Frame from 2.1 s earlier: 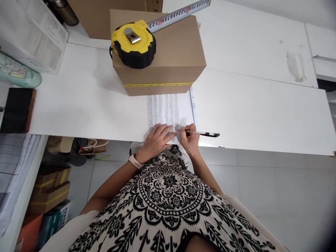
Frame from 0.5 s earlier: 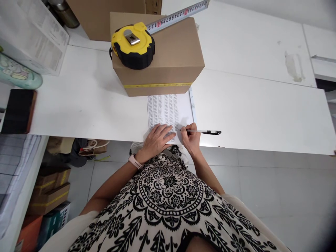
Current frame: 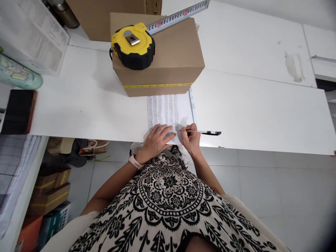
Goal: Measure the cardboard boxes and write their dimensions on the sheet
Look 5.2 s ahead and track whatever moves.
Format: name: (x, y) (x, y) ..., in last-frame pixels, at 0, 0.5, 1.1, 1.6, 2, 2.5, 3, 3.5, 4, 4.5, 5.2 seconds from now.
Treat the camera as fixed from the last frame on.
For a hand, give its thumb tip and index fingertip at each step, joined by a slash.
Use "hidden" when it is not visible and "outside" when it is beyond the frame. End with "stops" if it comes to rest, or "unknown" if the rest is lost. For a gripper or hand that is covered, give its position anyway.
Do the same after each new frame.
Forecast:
yellow and black tape measure: (133, 46) (133, 46) (133, 46) (130, 48) (109, 25) (92, 25) (87, 27) (78, 25) (78, 44) (54, 64) (53, 64)
black and clear pen: (201, 132) (200, 131) (191, 130) (219, 151) stops
left hand: (173, 143)/(175, 134) (173, 143)/(175, 134) (174, 144)/(175, 133) (148, 65)/(106, 13) outside outside/(82, 3) outside/(81, 10) outside/(72, 11) (52, 7)/(73, 32) (18, 33)/(43, 50) (17, 35)/(44, 53)
right hand: (182, 127)/(186, 132) (183, 128)/(186, 132) (192, 123)/(186, 113) (190, 122)/(185, 114) (190, 121)/(185, 115) (197, 111)/(200, 101) (186, 49)/(204, 27) (181, 54)/(187, 38) (179, 56)/(183, 41) (178, 57)/(183, 37) (178, 58)/(191, 25)

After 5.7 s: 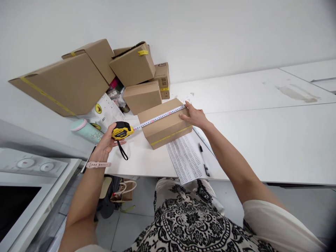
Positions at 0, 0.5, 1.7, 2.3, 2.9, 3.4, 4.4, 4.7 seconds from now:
yellow and black tape measure: (122, 131) (121, 131) (147, 151) (148, 148) (150, 147) (152, 148) (138, 131) (142, 128)
small cardboard box with yellow tape: (165, 124) (165, 124) (171, 116) stops
left hand: (117, 123)/(121, 127) (114, 125)/(118, 126) (141, 145)/(148, 146) (143, 142)/(150, 144) (145, 140)/(152, 140) (148, 142)/(153, 143) (129, 126)/(141, 124) (132, 124)/(146, 118)
right hand: (181, 115)/(184, 102) (180, 115)/(187, 99) (194, 105)/(191, 102) (182, 101)/(178, 93) (184, 101)/(179, 97) (184, 101)/(179, 97) (196, 124)/(194, 120) (190, 123)/(189, 112)

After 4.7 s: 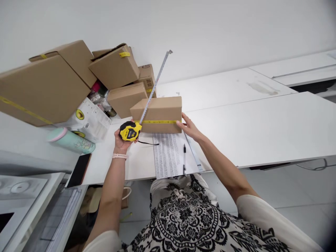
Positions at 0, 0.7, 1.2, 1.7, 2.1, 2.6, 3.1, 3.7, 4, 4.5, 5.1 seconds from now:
yellow and black tape measure: (130, 131) (123, 123) (137, 131) (150, 147) (152, 149) (155, 150) (157, 151) (158, 151) (155, 154) (143, 136) (139, 120)
small cardboard box with yellow tape: (159, 115) (159, 114) (162, 111) (161, 111) (161, 111) (161, 111) (161, 111) (161, 111) (161, 111) (161, 111) (152, 112)
left hand: (119, 128)/(134, 121) (108, 115)/(128, 113) (126, 125)/(139, 122) (145, 140)/(155, 139) (150, 140)/(158, 143) (153, 141)/(162, 144) (155, 143)/(163, 145) (156, 143)/(165, 145) (156, 151)/(161, 144) (147, 143)/(142, 128) (138, 124)/(142, 114)
right hand: (176, 121)/(175, 111) (176, 110)/(174, 109) (178, 103)/(182, 94) (174, 97)/(171, 89) (167, 96)/(162, 90) (166, 95)/(162, 94) (166, 95)/(162, 95) (166, 95)/(162, 94) (168, 80)/(164, 81) (186, 113)/(179, 107) (171, 117)/(170, 108)

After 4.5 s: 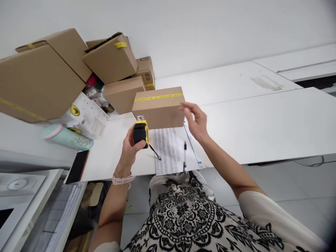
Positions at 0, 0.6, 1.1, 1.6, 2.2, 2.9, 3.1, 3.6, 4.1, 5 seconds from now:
yellow and black tape measure: (141, 133) (136, 116) (111, 119) (118, 115) (123, 117) (148, 114) stops
small cardboard box with yellow tape: (159, 108) (150, 108) (147, 109) (152, 108) (157, 120) (157, 116) stops
black and clear pen: (185, 156) (185, 156) (185, 156) (185, 156) (185, 156) (188, 158) (205, 155) (197, 154) (193, 156) (193, 155)
left hand: (145, 141)/(139, 125) (135, 121)/(140, 110) (107, 120)/(113, 115) (111, 114)/(120, 108) (124, 116)/(127, 114) (156, 122)/(149, 107) (170, 149)/(164, 136) (180, 171)/(177, 160) (186, 172)/(185, 166) (183, 170)/(186, 166)
right hand: (185, 110)/(178, 103) (170, 114)/(169, 103) (173, 124)/(178, 114) (169, 118)/(173, 104) (175, 105)/(178, 105) (188, 151)/(184, 149) (202, 152)/(196, 149) (191, 149)/(187, 146) (181, 153)/(185, 153) (181, 155)/(187, 159)

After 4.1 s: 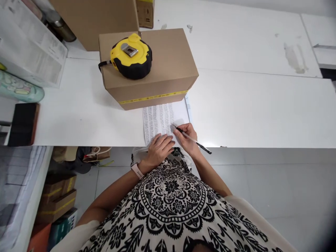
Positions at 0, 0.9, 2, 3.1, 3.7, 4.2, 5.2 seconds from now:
right hand: (175, 130)/(179, 130) (174, 132)/(180, 137) (175, 132)/(180, 137) stops

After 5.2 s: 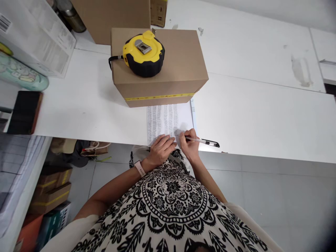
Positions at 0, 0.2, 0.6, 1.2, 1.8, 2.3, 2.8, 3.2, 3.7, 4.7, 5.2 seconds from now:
black and clear pen: (200, 141) (199, 141) (197, 142) (198, 138) (202, 139) (201, 139) (201, 138) (201, 138) (201, 138) (205, 130) (195, 124)
left hand: (176, 149)/(177, 144) (176, 148)/(177, 145) (175, 148)/(177, 144) (174, 147)/(176, 144) (175, 148)/(177, 144) (174, 148)/(177, 144) (174, 148)/(177, 144) (175, 148)/(176, 144) (174, 149)/(176, 144) (160, 128)/(158, 117) (156, 71)/(126, 30)
right hand: (181, 133)/(186, 139) (181, 132)/(186, 139) (188, 129)/(190, 126) (181, 130)/(185, 132) (182, 132)/(186, 137) (182, 132)/(186, 137) (182, 131)/(186, 138) (182, 132)/(186, 138) (181, 131)/(186, 137) (210, 125)/(204, 115) (208, 123)/(205, 115)

